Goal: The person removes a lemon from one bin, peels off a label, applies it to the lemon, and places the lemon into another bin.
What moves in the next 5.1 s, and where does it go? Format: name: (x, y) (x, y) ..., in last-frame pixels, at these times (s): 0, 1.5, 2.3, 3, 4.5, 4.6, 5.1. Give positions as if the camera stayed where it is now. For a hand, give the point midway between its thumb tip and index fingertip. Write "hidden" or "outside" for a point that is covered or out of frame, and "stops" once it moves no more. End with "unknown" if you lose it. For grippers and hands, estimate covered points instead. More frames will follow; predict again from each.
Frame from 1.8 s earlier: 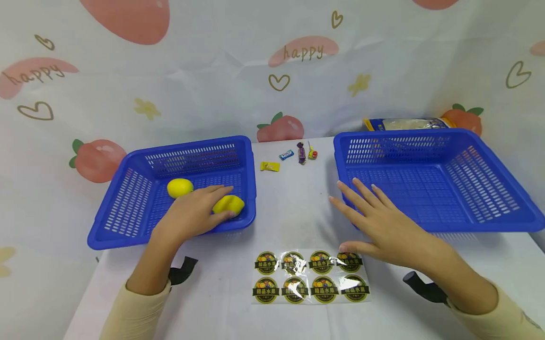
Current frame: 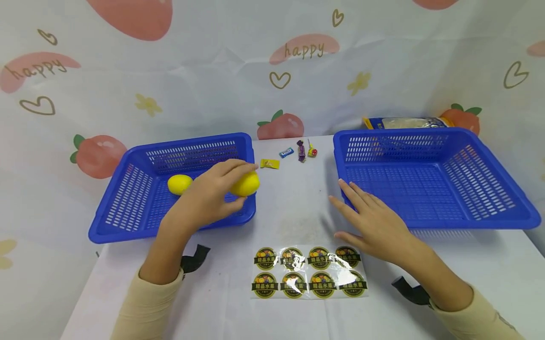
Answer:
yellow lemon: (244, 183) (304, 225) stops
left hand: (247, 186) (311, 232) (312, 229) (268, 263) (262, 261) (262, 261) (269, 256)
right hand: (330, 217) (333, 219) (319, 256) (320, 262) stops

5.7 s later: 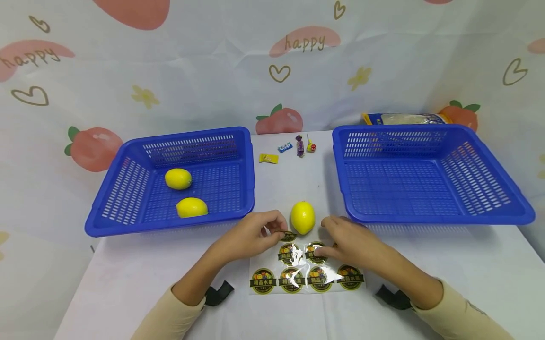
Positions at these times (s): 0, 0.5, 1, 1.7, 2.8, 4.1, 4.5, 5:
round black and gold sticker: (286, 235) (295, 224) (304, 218) (305, 213) (306, 211) (306, 213) stops
left hand: (281, 237) (291, 224) (298, 212) (300, 204) (300, 204) (297, 210) stops
right hand: (318, 244) (314, 231) (310, 228) (300, 219) (300, 219) (301, 215) stops

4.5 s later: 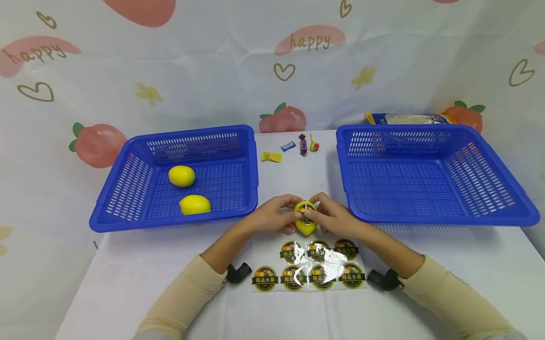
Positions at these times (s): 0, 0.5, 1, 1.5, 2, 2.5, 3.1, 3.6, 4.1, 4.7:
left hand: (301, 210) (301, 212) (299, 212) (298, 212) (299, 213) (299, 213) (300, 214) (296, 212) (265, 196) (260, 195)
right hand: (305, 210) (308, 212) (309, 211) (309, 212) (310, 214) (310, 219) (305, 222) (303, 220) (303, 221) (297, 224)

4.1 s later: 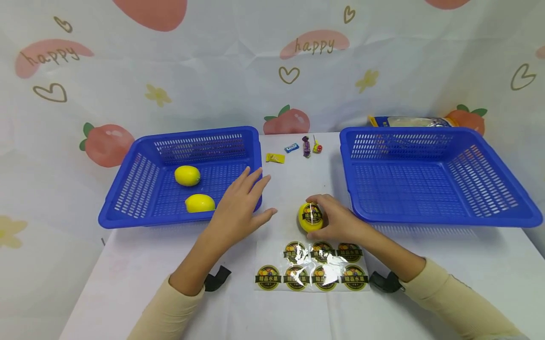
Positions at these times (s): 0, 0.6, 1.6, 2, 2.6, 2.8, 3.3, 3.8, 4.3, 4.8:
yellow lemon: (311, 218) (306, 220) (365, 139) (363, 151) (360, 166) stops
round black and gold sticker: (313, 214) (308, 216) (369, 132) (364, 145) (359, 159) stops
left hand: (270, 194) (264, 194) (264, 194) (265, 194) (265, 195) (265, 194) (264, 194) (264, 194) (264, 194) (248, 191)
right hand: (306, 221) (300, 223) (359, 139) (361, 153) (355, 168) (356, 167) (358, 160) (348, 169) (334, 203) (337, 210)

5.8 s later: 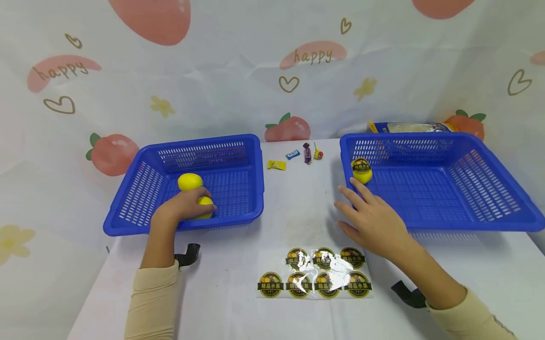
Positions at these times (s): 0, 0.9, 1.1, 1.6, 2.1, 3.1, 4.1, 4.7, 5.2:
yellow lemon: (200, 209) (226, 197) (234, 194) (257, 193) (287, 203) (299, 216) stops
left hand: (210, 206) (233, 186) (242, 182) (266, 184) (301, 202) (304, 217) (304, 219) (298, 249) (293, 274)
right hand: (337, 215) (337, 215) (338, 215) (337, 216) (337, 216) (337, 215) (337, 215) (328, 224) (311, 269)

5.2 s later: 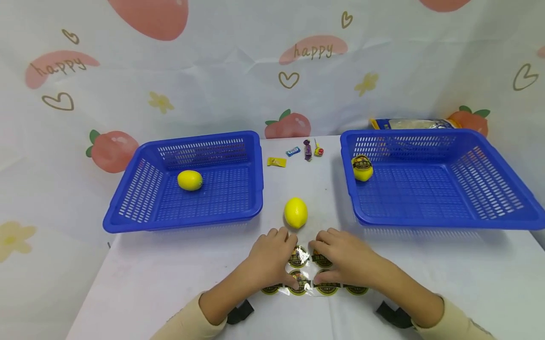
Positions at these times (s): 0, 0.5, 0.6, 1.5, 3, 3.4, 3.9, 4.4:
round black and gold sticker: (298, 256) (298, 256) (298, 256) (298, 255) (304, 216) (302, 204) (297, 205) (302, 214)
left hand: (292, 272) (296, 263) (296, 264) (296, 262) (299, 214) (300, 200) (295, 200) (300, 205)

